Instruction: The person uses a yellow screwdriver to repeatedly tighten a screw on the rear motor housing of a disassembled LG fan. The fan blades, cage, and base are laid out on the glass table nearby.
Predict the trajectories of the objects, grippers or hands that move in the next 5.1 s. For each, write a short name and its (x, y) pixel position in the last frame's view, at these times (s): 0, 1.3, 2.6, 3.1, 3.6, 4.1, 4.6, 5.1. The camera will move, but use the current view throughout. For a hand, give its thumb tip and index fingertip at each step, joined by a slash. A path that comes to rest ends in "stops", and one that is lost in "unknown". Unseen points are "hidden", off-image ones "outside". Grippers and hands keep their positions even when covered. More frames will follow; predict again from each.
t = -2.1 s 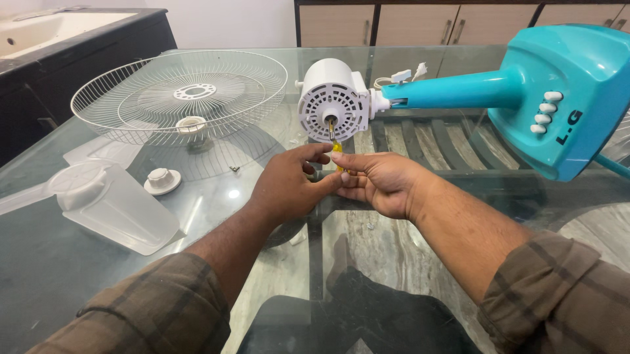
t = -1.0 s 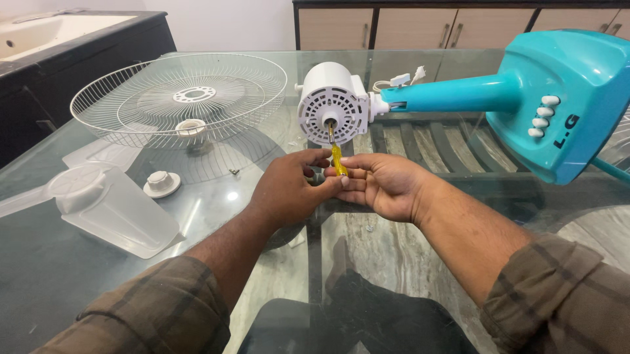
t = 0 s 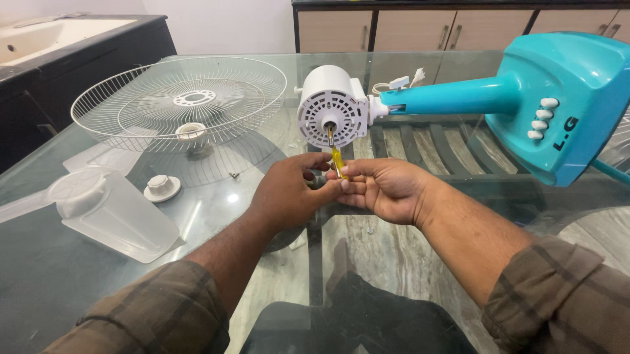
yellow screwdriver: (337, 156) (340, 157) (337, 157) (337, 158) (340, 157) (340, 158) (349, 158) (395, 159)
left hand: (345, 187)/(331, 157) (347, 188)/(331, 153) (346, 189)/(331, 155) (347, 188)/(333, 154) (349, 190)/(331, 155) (348, 191)/(333, 157) (343, 185)/(327, 162) (326, 168)/(321, 170)
right hand: (346, 165)/(334, 168) (339, 161)/(332, 169) (348, 163)/(336, 169) (350, 162)/(335, 168) (345, 162)/(336, 170) (343, 164)/(335, 169) (359, 166)/(347, 170) (399, 168)/(410, 162)

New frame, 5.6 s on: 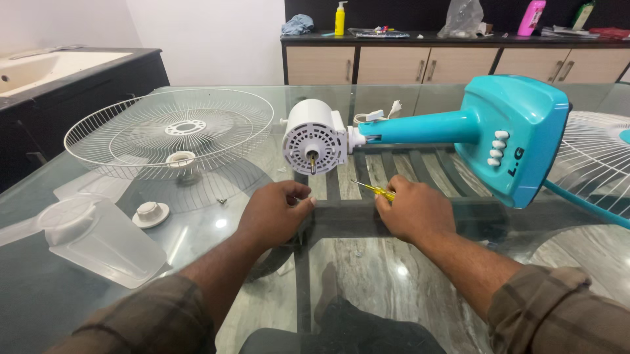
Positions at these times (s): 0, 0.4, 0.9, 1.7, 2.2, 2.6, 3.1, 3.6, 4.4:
left hand: (313, 201)/(306, 193) (310, 180)/(305, 178) (315, 172)/(302, 172) (312, 165)/(303, 171) (313, 166)/(301, 173) (311, 168)/(302, 169) (312, 166)/(297, 174) (313, 166)/(302, 171) (285, 192)/(280, 190)

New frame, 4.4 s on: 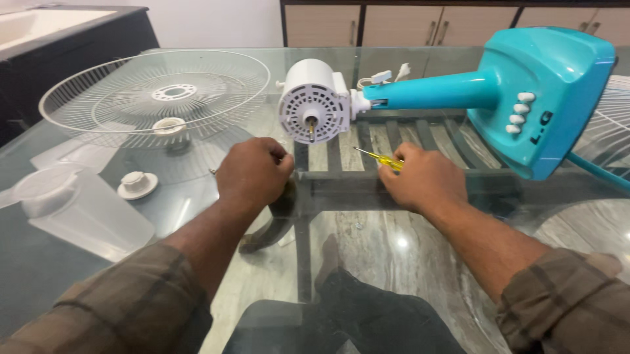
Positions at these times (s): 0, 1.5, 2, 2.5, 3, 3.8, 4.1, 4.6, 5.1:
left hand: (289, 160)/(284, 159) (212, 170)/(213, 165) (214, 169)/(210, 164) (216, 160)/(208, 147) (259, 181)/(257, 180) (320, 151)/(320, 166) (318, 133)/(324, 148) (321, 144)/(328, 162) (329, 168)/(327, 178)

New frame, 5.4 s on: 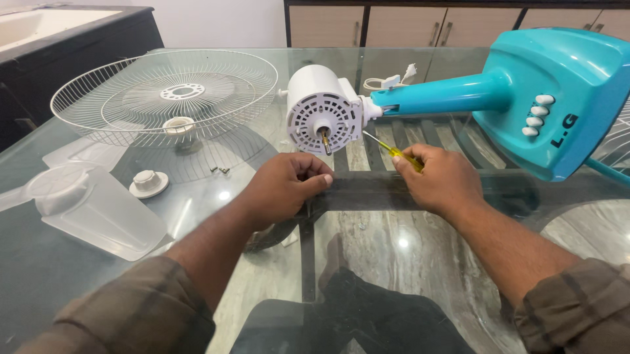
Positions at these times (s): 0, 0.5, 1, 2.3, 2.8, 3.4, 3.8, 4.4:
yellow screwdriver: (396, 152) (348, 138) (345, 151) (330, 142) stops
left hand: (329, 182)/(330, 182) (328, 177)/(307, 140) (346, 202)/(328, 159) (339, 187)/(331, 155) (339, 187)/(332, 152) (340, 180)/(330, 151) (341, 182)/(328, 156) (340, 185)/(324, 155)
right hand: (399, 163)/(405, 160) (350, 142)/(340, 153) (344, 151)/(347, 148) (340, 157)/(335, 166) (340, 158)/(336, 170) (351, 155)/(326, 164) (346, 161)/(328, 169) (340, 160)/(330, 170)

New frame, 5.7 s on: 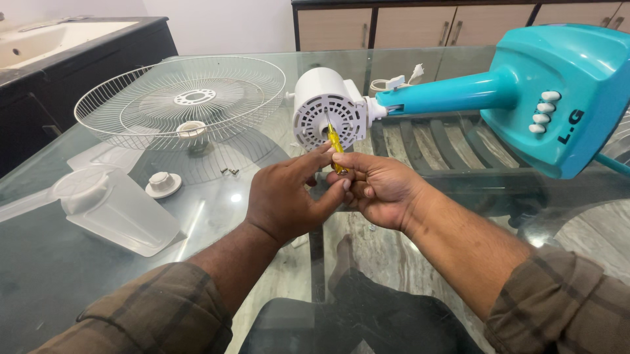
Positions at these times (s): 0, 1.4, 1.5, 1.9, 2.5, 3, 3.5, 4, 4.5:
left hand: (343, 186)/(334, 148) (348, 183)/(338, 147) (348, 184)/(338, 147) (347, 184)/(335, 148) (348, 188)/(332, 150) (348, 188)/(334, 151) (345, 178)/(329, 150) stops

